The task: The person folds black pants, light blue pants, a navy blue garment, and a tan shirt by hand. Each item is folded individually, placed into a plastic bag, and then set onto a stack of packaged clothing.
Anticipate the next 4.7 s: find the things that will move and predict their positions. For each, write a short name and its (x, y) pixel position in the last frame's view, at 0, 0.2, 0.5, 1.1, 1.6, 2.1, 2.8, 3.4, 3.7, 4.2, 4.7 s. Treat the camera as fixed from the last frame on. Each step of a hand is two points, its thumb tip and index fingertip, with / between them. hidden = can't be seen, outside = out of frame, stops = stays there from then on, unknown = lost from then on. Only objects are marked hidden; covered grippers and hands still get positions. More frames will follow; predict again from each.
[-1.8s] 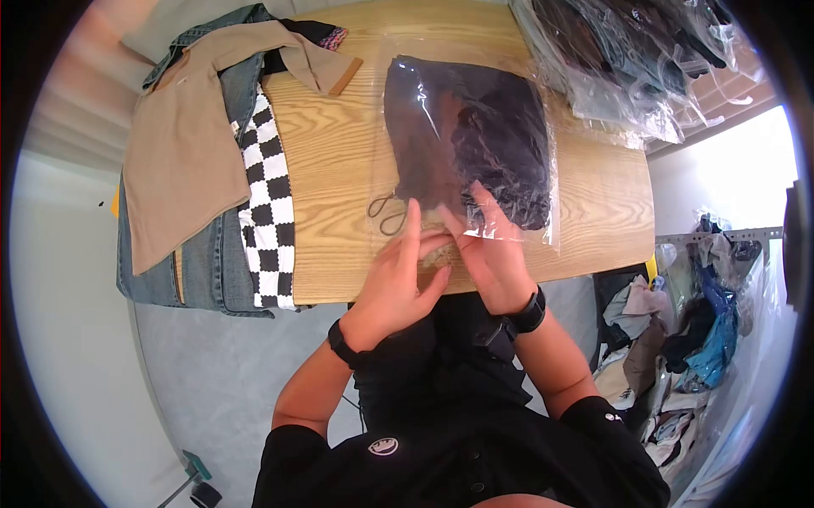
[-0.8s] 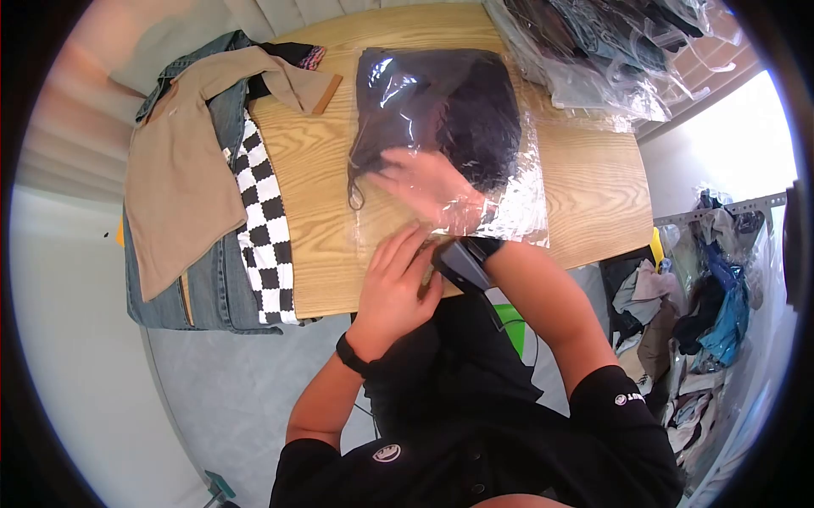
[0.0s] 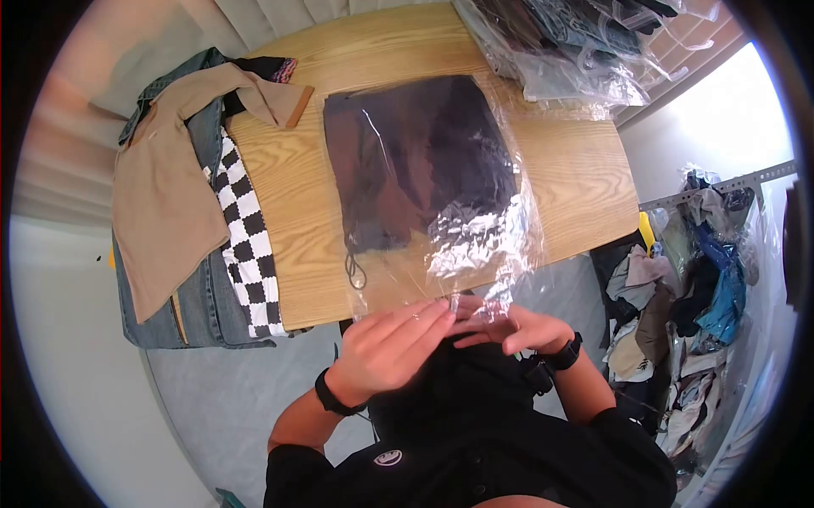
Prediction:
folded navy garment: (417, 159) (430, 192) (439, 178) (632, 135) hidden hidden hidden hidden hidden hidden hidden
clear plastic bag: (430, 190) (439, 218) (449, 195) (632, 135) hidden hidden hidden hidden hidden hidden hidden
tan long-sleeve shirt: (168, 193) (168, 193) (168, 193) (168, 193) (168, 193) (168, 193) (168, 193) (168, 193) (168, 193) (159, 204) (150, 172)
left hand: (430, 331)/(447, 312) (455, 358)/(475, 344) (495, 396)/(519, 380) (425, 256)/(413, 237) (447, 251)/(432, 230) (446, 250)/(434, 232) (447, 249)/(436, 235) (431, 251)/(423, 232) (258, 238)/(243, 220) (225, 236)/(203, 213) (143, 213)/(144, 212)
right hand: (505, 342)/(456, 297) (521, 303)/(462, 270) (502, 233)/(478, 240) (664, 242)/(662, 230) unknown

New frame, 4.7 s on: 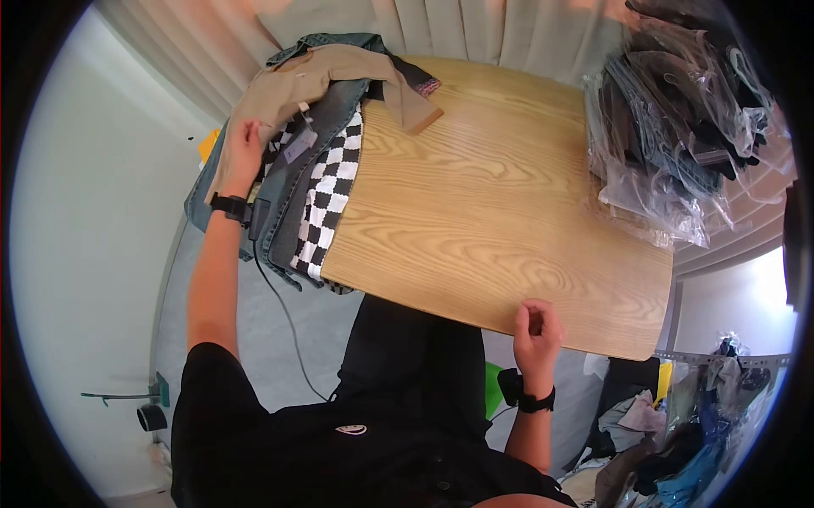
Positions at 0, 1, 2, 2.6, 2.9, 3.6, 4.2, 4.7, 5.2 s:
tan long-sleeve shirt: (282, 99) (333, 251) (369, 246) (453, 251) (460, 241) (454, 242) (455, 245) (445, 238) (457, 244)
left hand: (266, 125)/(267, 124) (306, 421)/(313, 427) (376, 247)/(393, 200) (481, 185)/(488, 162) (449, 117)/(471, 130) (463, 164)/(477, 155) (432, 149)/(435, 151) (408, 141)/(400, 135) (378, 158)/(380, 153)
right hand: (526, 305)/(528, 304) (406, 161)/(391, 166) (626, 285)/(622, 256) (718, 299)/(716, 283) (734, 256)/(736, 238) (571, 275)/(609, 255) (581, 276)/(596, 250) (555, 278)/(567, 245) (457, 262)/(473, 231)

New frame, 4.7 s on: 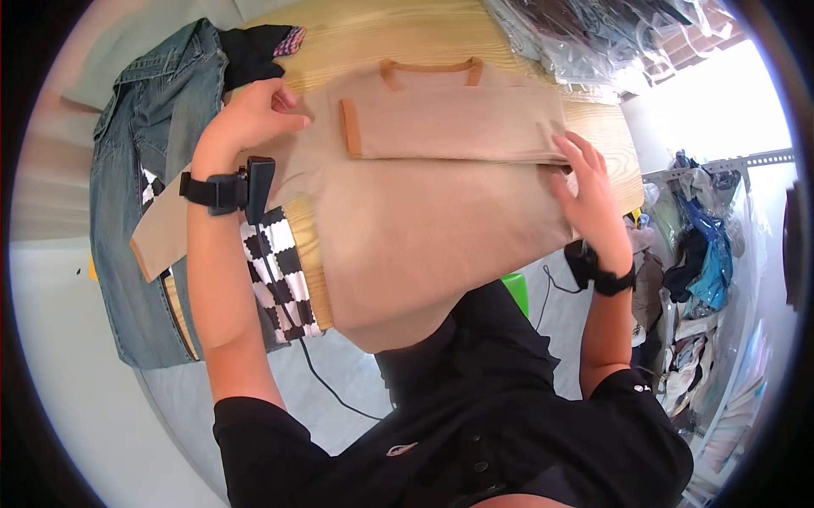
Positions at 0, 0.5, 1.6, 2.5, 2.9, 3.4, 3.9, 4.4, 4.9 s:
tan long-sleeve shirt: (430, 201) (431, 198) (427, 202) (427, 202) (420, 203) (423, 205) (414, 197) stops
left hand: (317, 113)/(299, 111) (307, 155)/(298, 147) (188, 147)/(162, 131) (328, 186)/(343, 175) (305, 194)/(316, 182) (296, 140)/(284, 164) (258, 131)/(253, 121) (275, 196)/(251, 176) (394, 360)/(374, 351)
right hand: (562, 181)/(558, 144) (463, 219)/(462, 177) (468, 229)/(469, 185) (536, 126)/(527, 104) (529, 139)/(523, 121) (554, 146)/(560, 125) (526, 100)/(525, 85) (539, 153)/(543, 116) (553, 264)/(573, 236)

